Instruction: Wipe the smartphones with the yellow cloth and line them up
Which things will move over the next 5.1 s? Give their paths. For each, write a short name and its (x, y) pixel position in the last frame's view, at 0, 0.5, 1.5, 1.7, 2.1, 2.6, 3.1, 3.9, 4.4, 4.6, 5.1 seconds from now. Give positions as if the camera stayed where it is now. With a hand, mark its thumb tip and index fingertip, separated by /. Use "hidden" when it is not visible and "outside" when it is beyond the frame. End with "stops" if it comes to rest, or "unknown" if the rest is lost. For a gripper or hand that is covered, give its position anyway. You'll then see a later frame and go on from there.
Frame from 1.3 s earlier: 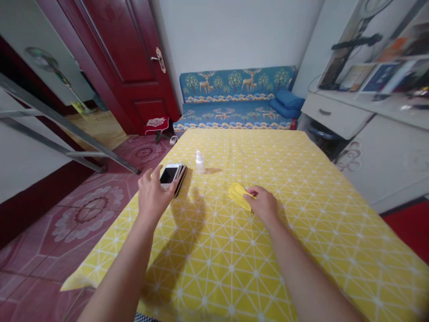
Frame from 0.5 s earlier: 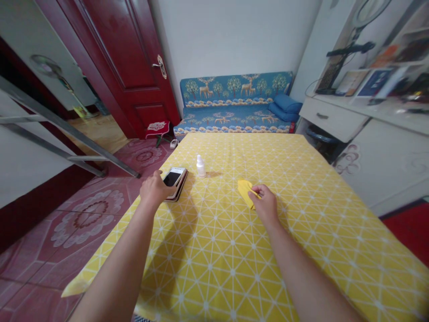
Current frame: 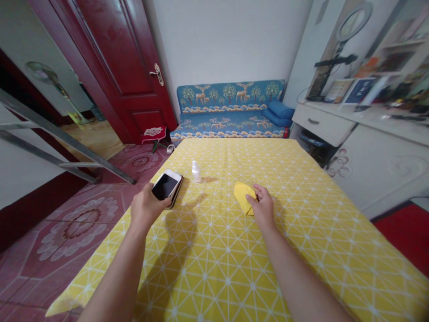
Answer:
yellow cloth: (244, 196) (262, 193) (244, 187) (231, 189) (215, 205) (218, 199) (233, 183) (233, 185) (216, 201) (215, 201) (220, 196)
small white smartphone: (165, 186) (231, 194) (241, 210) (239, 212) (225, 189) (228, 188) (236, 204) (233, 204) (218, 188) (216, 188) (222, 186)
left hand: (172, 197)/(160, 190) (232, 191)/(239, 192) (241, 205)/(249, 203) (236, 202)/(245, 206) (225, 196)/(229, 193) (225, 196)/(230, 195) (230, 198)/(240, 199) (226, 198)/(237, 198) (216, 189)/(223, 186) (213, 188)/(223, 185) (220, 192)/(226, 190)
right hand: (247, 193)/(252, 186) (267, 187)/(269, 189) (251, 193)/(242, 186) (244, 198)/(234, 191) (229, 212)/(219, 207) (232, 208)/(221, 198) (243, 196)/(236, 183) (243, 197)/(236, 187) (229, 209)/(219, 201) (230, 209)/(218, 201) (233, 206)/(223, 197)

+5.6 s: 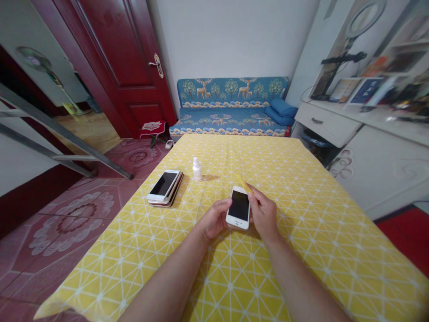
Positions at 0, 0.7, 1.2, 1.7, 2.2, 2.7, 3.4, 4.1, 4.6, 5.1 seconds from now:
yellow cloth: (246, 187) (240, 195) (237, 200) (241, 204) (224, 207) (246, 194) (234, 205) (228, 216) (227, 201) (228, 203)
small white smartphone: (239, 207) (227, 191) (221, 190) (231, 195) (233, 192) (238, 212) (222, 190) (217, 190) (259, 175) (263, 173)
left hand: (233, 201)/(243, 202) (227, 195)/(227, 195) (229, 194)/(228, 197) (234, 198)/(231, 186) (222, 191)/(241, 197) (236, 199)/(248, 203) (223, 192)/(224, 184) (226, 194)/(213, 176) (237, 204)/(231, 186) (235, 203)/(239, 199)
right hand: (250, 194)/(246, 184) (244, 199)/(239, 198) (240, 202)/(236, 198) (245, 199)/(241, 196) (225, 211)/(222, 210) (247, 195)/(244, 192) (236, 201)/(233, 204) (228, 206)/(229, 192) (264, 186)/(262, 188) (268, 177)/(269, 179)

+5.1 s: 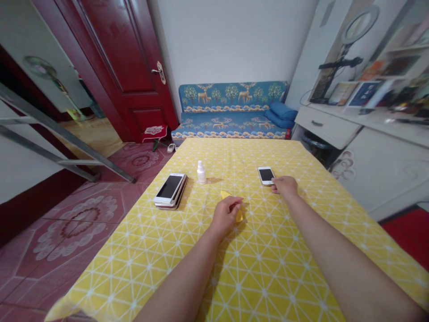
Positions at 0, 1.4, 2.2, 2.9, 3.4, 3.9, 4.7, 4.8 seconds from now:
yellow cloth: (233, 205) (233, 204) (235, 210) (229, 202) (229, 202) (229, 202) (256, 203) (256, 203)
white smartphone: (170, 187) (170, 187) (170, 187) (172, 185) (176, 187) (173, 172) (245, 199) (244, 199)
left hand: (239, 205)/(244, 201) (239, 205)/(244, 202) (237, 202)/(240, 198) (177, 193)/(164, 186) (182, 196)/(164, 193) (185, 183)/(165, 178) (234, 199)/(242, 200) (229, 195)/(246, 202)
right hand: (270, 179)/(272, 181) (259, 176)/(269, 178) (251, 191)/(252, 192) (231, 211)/(234, 201) (232, 210)/(233, 202) (236, 207)/(234, 203) (256, 191)/(254, 192) (256, 191)/(254, 192)

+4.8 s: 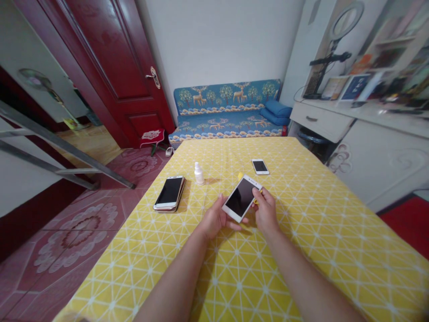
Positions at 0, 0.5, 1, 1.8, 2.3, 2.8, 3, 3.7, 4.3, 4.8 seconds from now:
yellow cloth: (254, 200) (262, 183) (248, 186) (226, 201) (230, 201) (246, 190) (237, 195) (239, 197) (252, 190) (259, 204)
white smartphone: (241, 198) (234, 195) (239, 201) (232, 191) (230, 193) (236, 203) (226, 192) (222, 189) (235, 202) (239, 207)
left hand: (226, 194)/(244, 200) (226, 198)/(242, 199) (234, 205)/(245, 199) (231, 201)/(234, 201) (224, 196)/(230, 196) (230, 202)/(242, 198) (222, 194)/(229, 190) (216, 192)/(223, 187) (231, 200)/(234, 205) (235, 204)/(237, 211)
right hand: (253, 189)/(252, 190) (262, 187)/(261, 186) (252, 193)/(248, 182) (238, 207)/(224, 202) (241, 204)/(227, 199) (253, 198)/(242, 187) (248, 202)/(235, 196) (249, 203)/(235, 197) (255, 196)/(249, 183) (259, 196)/(255, 186)

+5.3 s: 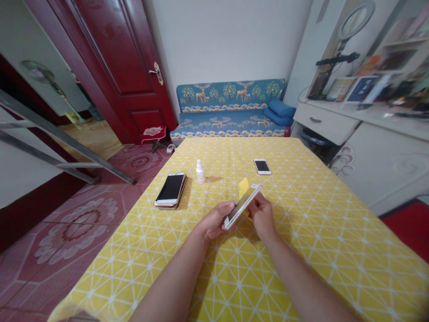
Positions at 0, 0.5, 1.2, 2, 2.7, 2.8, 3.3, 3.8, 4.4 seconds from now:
yellow cloth: (244, 189) (251, 186) (219, 207) (238, 189) (241, 205) (239, 204) (231, 213) (225, 215) (224, 213)
white smartphone: (243, 206) (239, 200) (223, 191) (236, 213) (218, 192) (216, 191) (211, 188) (214, 190) (225, 188)
left hand: (237, 204)/(242, 210) (238, 204)/(242, 200) (222, 193)/(233, 191) (232, 197)/(247, 207) (210, 187)/(221, 186) (211, 187)/(220, 185) (214, 189)/(213, 184) (215, 192)/(214, 183) (232, 196)/(224, 187)
right hand: (246, 197)/(244, 198) (250, 194)/(244, 188) (230, 215)/(218, 208) (247, 198)/(240, 187) (244, 198)/(240, 193) (244, 199)/(241, 192) (235, 209)/(232, 206) (240, 200)/(232, 194) (240, 198)/(236, 194)

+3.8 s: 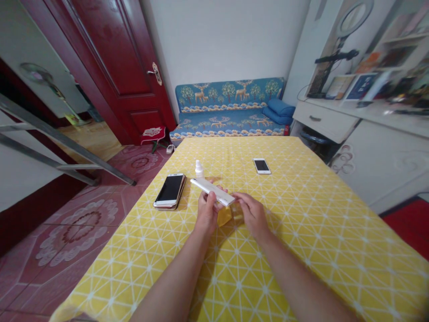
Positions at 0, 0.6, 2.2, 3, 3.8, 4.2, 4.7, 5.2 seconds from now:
yellow cloth: (224, 216) (224, 213) (221, 202) (219, 206) (220, 206) (220, 206) (237, 195) (255, 194)
white smartphone: (213, 191) (224, 188) (276, 167) stops
large white smartphone: (170, 189) (170, 189) (170, 189) (173, 186) (175, 187) (167, 177) (210, 183) (233, 199)
left hand: (214, 192)/(213, 183) (231, 196)/(223, 187) (233, 199)/(235, 196) (180, 188)/(166, 180) (181, 197)/(163, 192) (179, 185)/(161, 184) (218, 193)/(215, 194) (235, 206)/(237, 194)
right hand: (240, 200)/(231, 194) (239, 199)/(235, 194) (276, 182)/(282, 175) (225, 213)/(223, 210) (226, 213)/(224, 202) (226, 213)/(226, 197) (242, 198)/(241, 200) (255, 194)/(255, 192)

